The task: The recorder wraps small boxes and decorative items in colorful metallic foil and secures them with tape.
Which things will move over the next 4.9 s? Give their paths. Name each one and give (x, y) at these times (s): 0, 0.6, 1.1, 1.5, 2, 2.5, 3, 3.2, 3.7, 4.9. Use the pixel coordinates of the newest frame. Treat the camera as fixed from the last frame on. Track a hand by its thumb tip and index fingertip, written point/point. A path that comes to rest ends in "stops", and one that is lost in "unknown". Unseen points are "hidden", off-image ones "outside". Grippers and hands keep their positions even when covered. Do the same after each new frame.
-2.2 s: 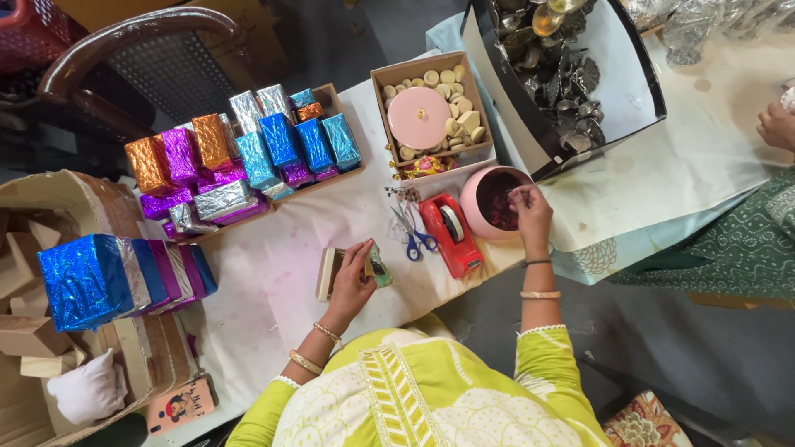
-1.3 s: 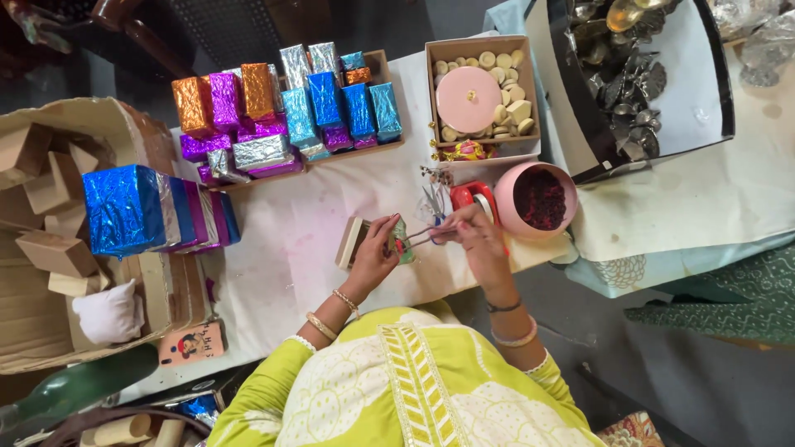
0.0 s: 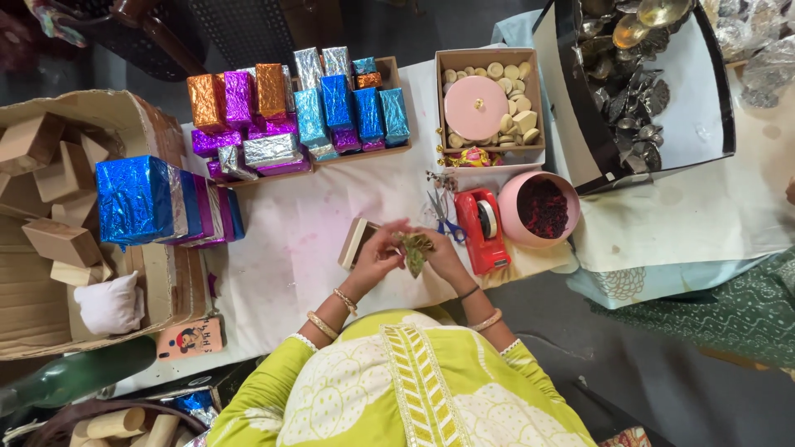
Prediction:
small brown wooden box: (356, 243) (356, 243) (356, 243) (359, 242) (363, 232) (364, 232) (366, 234) (364, 234) (361, 227) (375, 237)
small green and gold foil packet: (414, 250) (406, 228) (401, 254) (378, 241) (372, 244) hidden hidden hidden (372, 241) hidden
left hand: (403, 262)/(412, 227) (399, 248)/(403, 233) (385, 262)/(386, 251) (372, 279)/(382, 256) (368, 269)/(379, 251) (377, 271)/(375, 252) (378, 266)/(380, 258) (370, 272)/(375, 250) (365, 267)/(365, 247) (364, 258)/(362, 227)
right hand: (412, 248)/(409, 233) (412, 220)/(411, 210) (403, 259)/(395, 249) (378, 243)/(371, 229) (376, 228)/(374, 224) (380, 234)/(380, 233) (382, 253)/(380, 249) (381, 250)/(380, 241) (377, 257)/(375, 230) (400, 271)/(394, 258)

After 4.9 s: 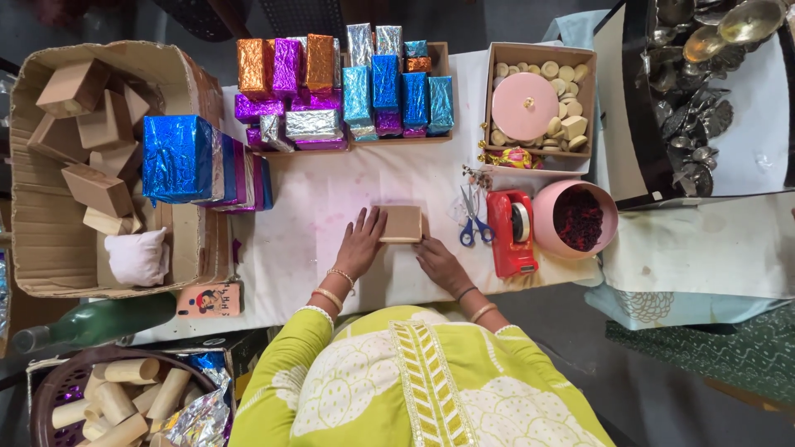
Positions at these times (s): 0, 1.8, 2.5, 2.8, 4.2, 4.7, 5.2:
purple and silver foil sheet: (199, 417) (207, 441) (245, 406) (246, 426) (226, 338) (345, 258) (373, 243)
left hand: (382, 243)/(383, 211) (244, 392)/(238, 391) (275, 347)/(271, 352) (228, 389)/(217, 390) (240, 326)/(235, 324) (322, 277)/(295, 249) (326, 218)/(323, 217)

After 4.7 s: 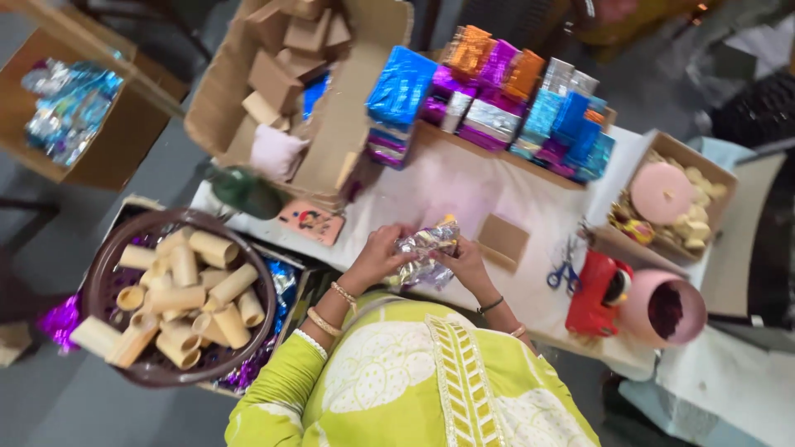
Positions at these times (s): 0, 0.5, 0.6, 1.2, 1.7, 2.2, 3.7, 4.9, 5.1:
purple and silver foil sheet: (426, 253) (451, 254) (453, 253) (469, 255) (473, 260) (486, 266) (452, 226) (459, 251) (467, 235)
left hand: (418, 258)/(410, 222) (435, 210)/(432, 209) (436, 209)/(433, 207) (458, 244)/(462, 230) (455, 244)/(456, 247) (442, 234)/(447, 236) (458, 239)/(463, 230) (450, 224)/(450, 210) (460, 232)/(454, 196)
right hand: (431, 254)/(434, 242) (488, 254)/(487, 248) (490, 251)/(492, 248) (512, 251)/(510, 246) (524, 254)/(523, 254) (538, 248)/(538, 248) (470, 253)/(497, 214) (504, 230)/(497, 229) (510, 225)/(505, 221)

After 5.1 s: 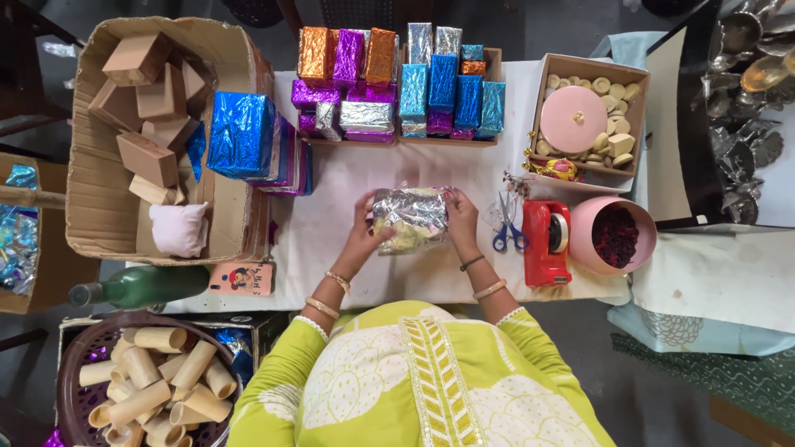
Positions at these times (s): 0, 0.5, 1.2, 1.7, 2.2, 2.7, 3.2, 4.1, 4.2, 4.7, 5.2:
small brown wooden box: hidden hidden hidden hidden (429, 220) (435, 224) (451, 241) (464, 216) (464, 213) (458, 210) (442, 216)
purple and silver foil sheet: (410, 219) (411, 219) (417, 216) (413, 225) (361, 205) (375, 212) (382, 214) (379, 216) (389, 217) (385, 220) (369, 214)
left hand: (392, 224)/(372, 191) (386, 232)/(397, 216) (395, 244)/(394, 201) (393, 244)/(392, 200) (371, 232)/(387, 197) (402, 243)/(429, 221) (405, 246)/(433, 219) (369, 230)/(367, 193) (384, 228)/(380, 189) (367, 230)/(368, 205) (348, 226)/(353, 216)
right hand: (445, 193)/(441, 190) (445, 190)/(447, 194) (452, 188)/(451, 193) (449, 189)/(450, 191) (442, 222)/(453, 199) (431, 241)/(443, 207) (447, 259)/(466, 230) (462, 230)/(482, 215) (463, 226)/(480, 214) (456, 225)/(478, 210) (445, 221)/(459, 208)

